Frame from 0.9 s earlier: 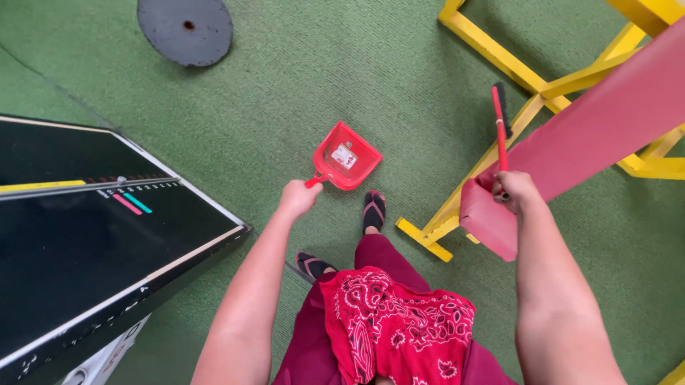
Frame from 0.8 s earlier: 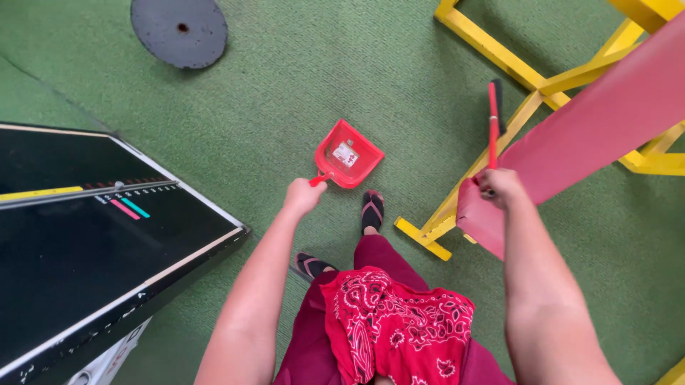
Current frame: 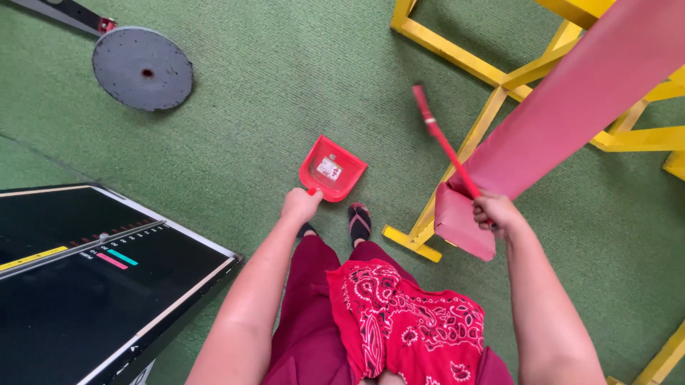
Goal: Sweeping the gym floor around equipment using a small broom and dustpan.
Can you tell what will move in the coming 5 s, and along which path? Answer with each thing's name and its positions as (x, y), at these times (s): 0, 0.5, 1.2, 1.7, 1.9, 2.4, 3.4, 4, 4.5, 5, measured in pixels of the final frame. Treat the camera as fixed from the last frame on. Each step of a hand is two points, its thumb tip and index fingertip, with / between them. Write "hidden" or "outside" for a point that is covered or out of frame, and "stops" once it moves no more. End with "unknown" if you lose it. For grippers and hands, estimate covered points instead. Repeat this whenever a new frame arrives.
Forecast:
red dustpan: (331, 170) (313, 170) (258, 126) (239, 113) (238, 110) (252, 90) (255, 58) (251, 60) (227, 69) (160, 88)
small red broom: (445, 147) (335, 180) (410, 140) (270, 140) (290, 123) (384, 23) outside (290, 67) outside (248, 76)
left hand: (320, 192)/(307, 200) (308, 178)/(297, 186) (232, 142)/(223, 152) (228, 137)/(218, 141) (223, 133)/(213, 137) (200, 105)/(192, 118) (242, 87)/(230, 102) (242, 90)/(231, 105) (172, 102)/(169, 116) (134, 111)/(131, 125)
right hand: (473, 203)/(466, 192) (353, 235)/(351, 223) (406, 173)/(411, 174) (285, 189)/(289, 175) (334, 170)/(331, 160) (418, 58)/(413, 53) (393, 6)/(383, 4) (313, 103)/(312, 88) outside (258, 122)/(263, 130)

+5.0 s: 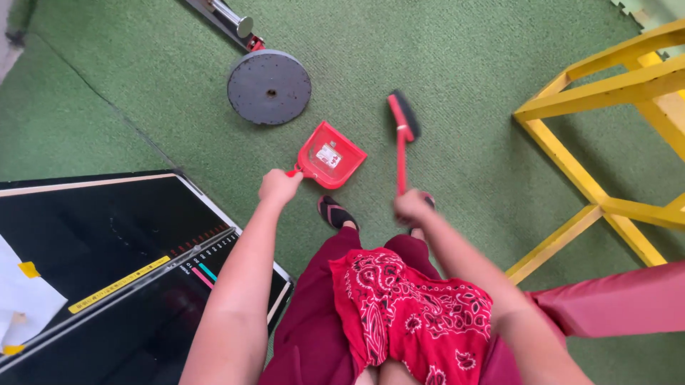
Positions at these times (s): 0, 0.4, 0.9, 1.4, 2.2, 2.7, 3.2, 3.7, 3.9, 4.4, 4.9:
red dustpan: (329, 156) (314, 156) (271, 161) (270, 160) (282, 168) (363, 174) (389, 181) (388, 178) (385, 176) (378, 173) (357, 170)
small red broom: (401, 156) (380, 154) (344, 153) (340, 147) (348, 177) (520, 141) (429, 194) (522, 121) (432, 170) (482, 126) (388, 174)
left hand: (302, 174)/(288, 181) (275, 174)/(265, 180) (246, 184)/(235, 191) (251, 182)/(236, 189) (265, 196)/(253, 201) (332, 204)/(320, 205) (377, 199)/(360, 203) (377, 200)/(360, 206) (375, 197)/(359, 204) (367, 199)/(350, 205) (351, 196)/(336, 203)
right hand: (398, 203)/(397, 210) (423, 189)/(425, 186) (351, 193)/(352, 198) (390, 181)/(384, 168) (411, 206)/(399, 193) (529, 168)/(537, 169) (463, 237)/(451, 224) (518, 173)/(521, 168) (450, 222)/(448, 220) (539, 165)/(530, 156) (412, 219)/(409, 208)

